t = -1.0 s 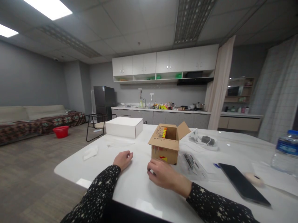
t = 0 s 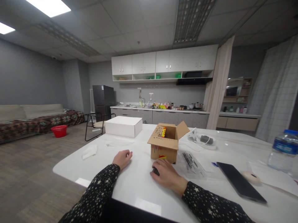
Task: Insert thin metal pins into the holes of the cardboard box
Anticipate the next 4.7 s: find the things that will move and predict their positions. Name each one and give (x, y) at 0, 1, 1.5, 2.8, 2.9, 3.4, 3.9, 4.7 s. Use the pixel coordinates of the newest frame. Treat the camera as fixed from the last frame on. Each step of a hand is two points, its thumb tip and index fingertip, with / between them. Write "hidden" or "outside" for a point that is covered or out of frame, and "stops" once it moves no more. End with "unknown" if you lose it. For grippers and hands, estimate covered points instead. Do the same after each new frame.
thin metal pin: hidden hidden hidden hidden hidden (146, 167) (147, 169) (159, 141)
right hand: (152, 173)/(154, 171) (152, 173)/(152, 171) (151, 176)/(151, 175) (151, 171)/(149, 175) (151, 170)/(148, 173) (149, 170)/(144, 170) (147, 171)/(146, 171) (160, 134)/(159, 135)

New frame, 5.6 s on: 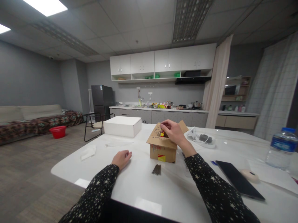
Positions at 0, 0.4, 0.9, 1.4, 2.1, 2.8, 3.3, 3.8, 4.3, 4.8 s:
thin metal pin: (161, 129) (160, 131) (158, 132) (158, 132) (158, 135) (157, 137) hidden hidden hidden hidden
right hand: (160, 125)/(160, 126) (160, 126)/(160, 127) (158, 128)/(159, 127) (158, 128)/(157, 127) (158, 130)/(158, 132) (157, 132)/(158, 137) (156, 134)/(161, 140) (156, 133)/(161, 140) (156, 133)/(161, 140) (155, 130)/(156, 136)

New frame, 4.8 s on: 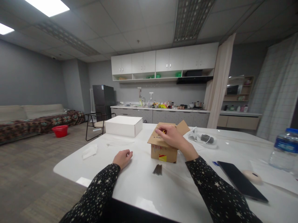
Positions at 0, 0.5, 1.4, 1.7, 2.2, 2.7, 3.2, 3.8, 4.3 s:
right hand: (157, 130)/(158, 135) (150, 172)/(150, 171) (154, 175)/(154, 167) (155, 174)/(156, 167) (155, 173)/(158, 172) (157, 168)/(159, 171) (160, 160)/(160, 164) (162, 157)/(161, 162) (157, 166)/(154, 167)

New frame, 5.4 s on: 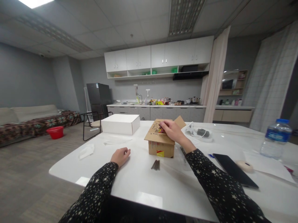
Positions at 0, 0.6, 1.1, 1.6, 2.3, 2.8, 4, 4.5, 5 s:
right hand: (160, 123)/(160, 128) (157, 124)/(157, 130) (157, 125)/(157, 131) (157, 127)/(156, 130) (155, 130)/(155, 132) (149, 131)/(149, 134) (154, 168)/(156, 167) stops

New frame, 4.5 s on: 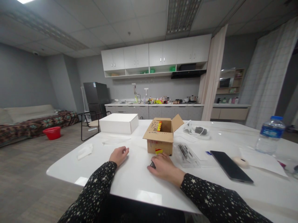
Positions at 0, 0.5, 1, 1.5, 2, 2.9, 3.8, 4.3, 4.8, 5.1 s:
thin metal pin: hidden hidden hidden hidden (154, 157) (147, 161) (145, 160) (148, 153) (156, 118) (155, 121)
right hand: (149, 167)/(154, 166) (150, 166)/(154, 165) (151, 163)/(154, 165) (152, 156)/(154, 161) (154, 151)/(155, 154) (147, 153)/(148, 158) (144, 162)/(144, 162) (150, 154)/(146, 156) (154, 116)/(158, 115) (153, 122)/(156, 122)

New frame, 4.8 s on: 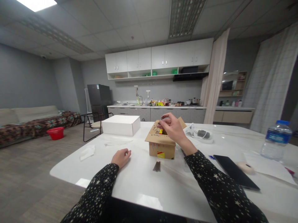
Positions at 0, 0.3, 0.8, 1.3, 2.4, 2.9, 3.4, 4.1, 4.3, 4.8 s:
thin metal pin: (160, 122) (160, 125) (158, 129) stops
right hand: (159, 120)/(162, 119) (158, 126)/(160, 126) (157, 131)/(159, 131) (157, 131)/(158, 131) (158, 132)/(156, 131) (159, 132)/(156, 130) (158, 132)/(155, 125) (160, 133)/(158, 131) (160, 133)/(159, 132) (161, 133)/(158, 130)

